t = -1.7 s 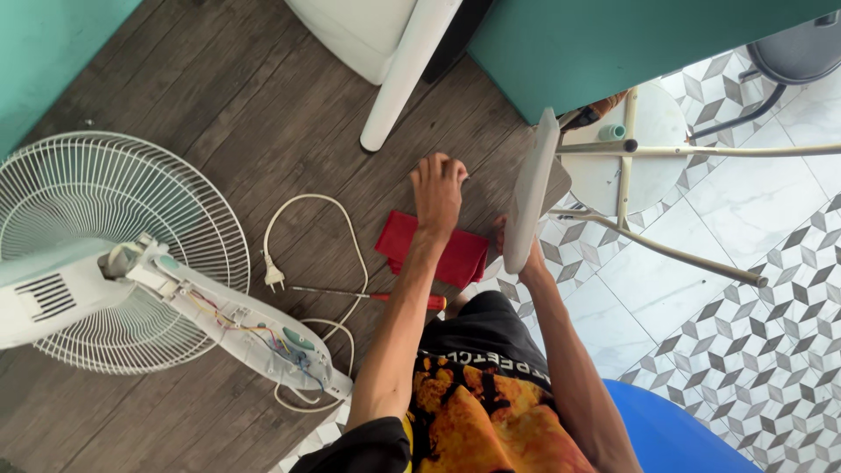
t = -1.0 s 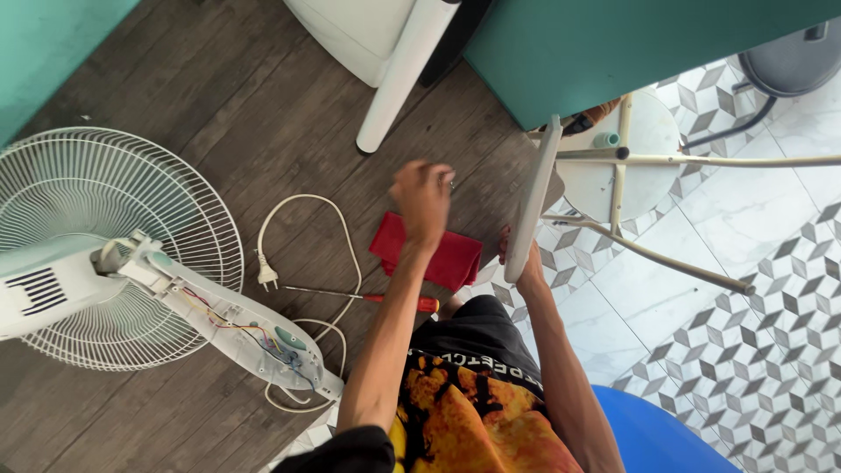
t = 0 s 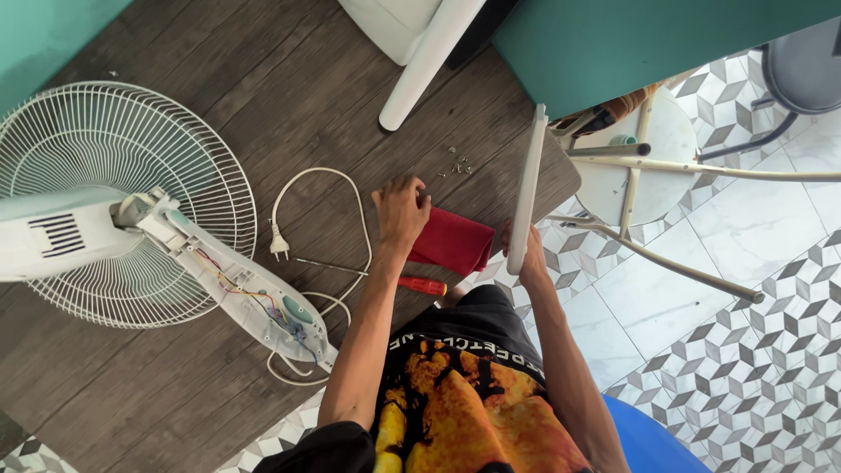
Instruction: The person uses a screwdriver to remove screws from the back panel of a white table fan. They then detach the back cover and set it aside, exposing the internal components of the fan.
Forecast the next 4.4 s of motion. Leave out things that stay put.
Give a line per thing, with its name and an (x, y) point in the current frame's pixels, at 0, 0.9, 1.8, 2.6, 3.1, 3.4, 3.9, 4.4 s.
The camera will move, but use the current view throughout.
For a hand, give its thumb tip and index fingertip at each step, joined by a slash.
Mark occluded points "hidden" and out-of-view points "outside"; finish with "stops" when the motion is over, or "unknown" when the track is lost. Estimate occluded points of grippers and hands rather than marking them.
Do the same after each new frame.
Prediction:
white oblong plastic back cover: (527, 191) (526, 193) (430, 189) (387, 44) (410, 27) (398, 37) stops
white table fan with wire grille: (127, 221) (127, 221) (127, 221) (127, 221) (127, 221) (127, 221) (127, 221) (163, 197)
red-handled screwdriver: (388, 279) (388, 279) (388, 279) (388, 279) (388, 279) (388, 279) (388, 279) (404, 273)
left hand: (425, 196)/(420, 187) (439, 179)/(433, 165) (414, 208)/(405, 168) (396, 80)/(340, 30) (413, 71)/(347, 22) (403, 91)/(333, 53) (278, 259)/(228, 256) (303, 282)/(300, 280)
right hand: (515, 219)/(506, 227) (516, 220)/(508, 228) (452, 200)/(467, 195) (397, 151)/(403, 119) (404, 186)/(409, 167) (403, 211)/(406, 200) (400, 280)/(408, 262) (416, 283)/(425, 277)

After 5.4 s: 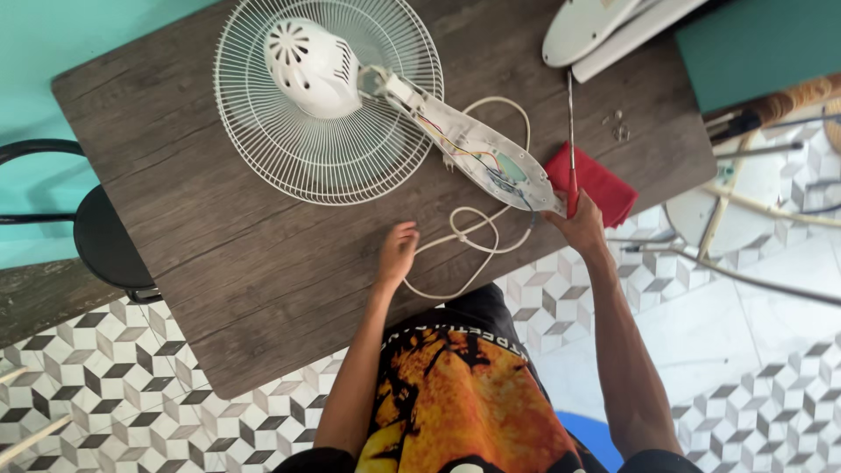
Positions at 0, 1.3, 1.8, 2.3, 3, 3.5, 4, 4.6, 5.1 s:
white table fan with wire grille: (339, 92) (333, 101) (328, 118) (311, 168) (290, 176) (297, 185) (281, 191) (305, 195) (295, 195)
red-handled screwdriver: (572, 168) (396, 184) (393, 195) (391, 219) (410, 253) (409, 218) (382, 217) stops
left hand: (415, 235)/(412, 225) (273, 159)/(265, 166) (282, 196)/(264, 188) (286, 258)/(268, 257) (309, 214)/(237, 161) (315, 223)/(271, 171) (328, 233)/(279, 180) (329, 238)/(280, 185) (323, 241)/(275, 185)
right hand: (543, 216)/(562, 194) (380, 197)/(396, 213) (379, 222)/(398, 237) (385, 239)/(397, 248) (405, 274)/(409, 284) (407, 237)/(423, 229) (249, 222)/(262, 147) (323, 145)/(316, 150) (399, 208)/(394, 203)

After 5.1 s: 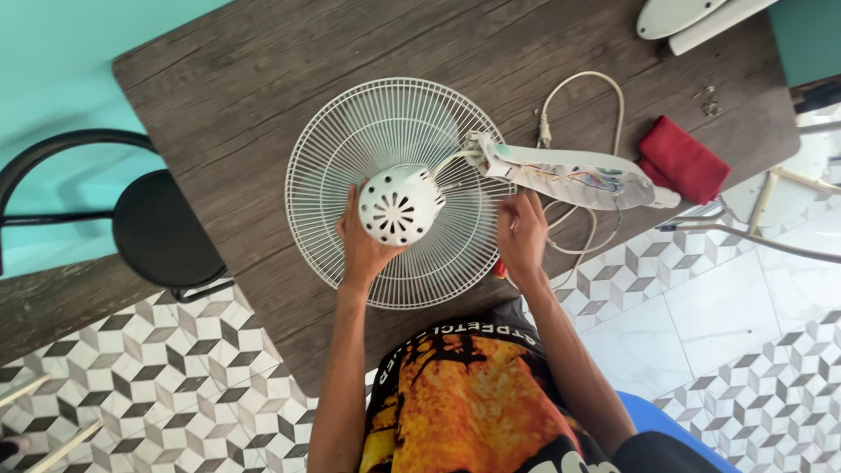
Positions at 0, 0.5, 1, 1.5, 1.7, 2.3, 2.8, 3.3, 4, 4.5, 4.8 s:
white table fan with wire grille: (403, 198) (403, 194) (403, 196) (410, 191) (409, 193) (407, 202) (451, 183) (451, 183) (451, 183) (451, 183) (431, 185)
small metal fastener: (535, 110) (535, 110) (535, 110) (535, 110) (535, 110) (546, 109) (548, 121) (672, 143) hidden hidden hidden
left hand: (418, 244)/(371, 186) (400, 242)/(365, 168) (429, 228)/(370, 189) (430, 231)/(369, 188) (429, 232)/(371, 188) (418, 255)/(375, 246) (547, 240)/(534, 240) (635, 168)/(630, 162) (683, 148)/(679, 143) (426, 185)/(375, 137) (443, 240)/(382, 184)
right hand: (509, 212)/(505, 207) (449, 234)/(451, 214) (439, 220)/(446, 205) (470, 190)/(470, 192) (455, 152)/(447, 161) (539, 113)/(542, 107) (540, 118)/(544, 112) (665, 139)/(668, 136) (678, 139)/(682, 137) (435, 238)/(470, 193) (428, 229)/(460, 187)

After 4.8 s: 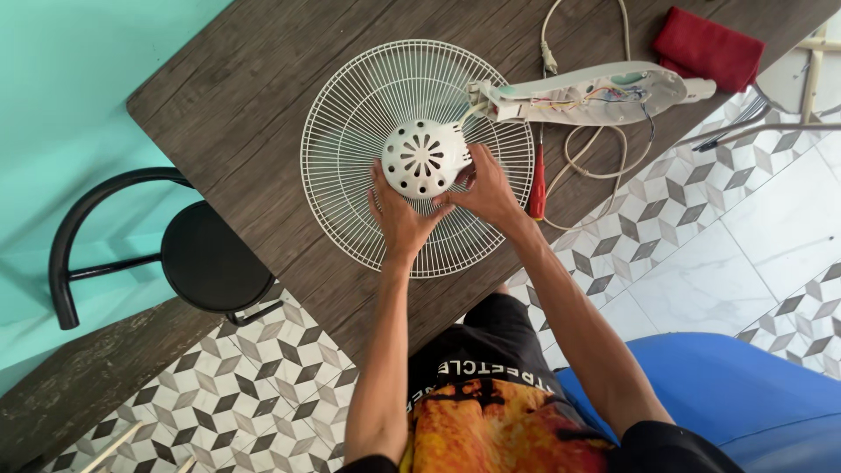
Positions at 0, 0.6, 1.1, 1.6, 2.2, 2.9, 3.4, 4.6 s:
white table fan with wire grille: (423, 159) (428, 158) (420, 160) (421, 164) (423, 162) (436, 153) (442, 162) (435, 165)
left hand: (454, 209)/(380, 169) (456, 198)/(388, 163) (453, 198)/(391, 163) (447, 208)/(401, 148) (444, 206)/(397, 148) (452, 193)/(380, 149) (477, 178)/(400, 182) (476, 173)/(400, 187)
right hand: (435, 203)/(458, 150) (450, 192)/(460, 158) (410, 195)/(397, 124) (432, 203)/(417, 160) (429, 202)/(413, 158) (467, 176)/(472, 149) (505, 174)/(478, 156) (478, 138)/(471, 140)

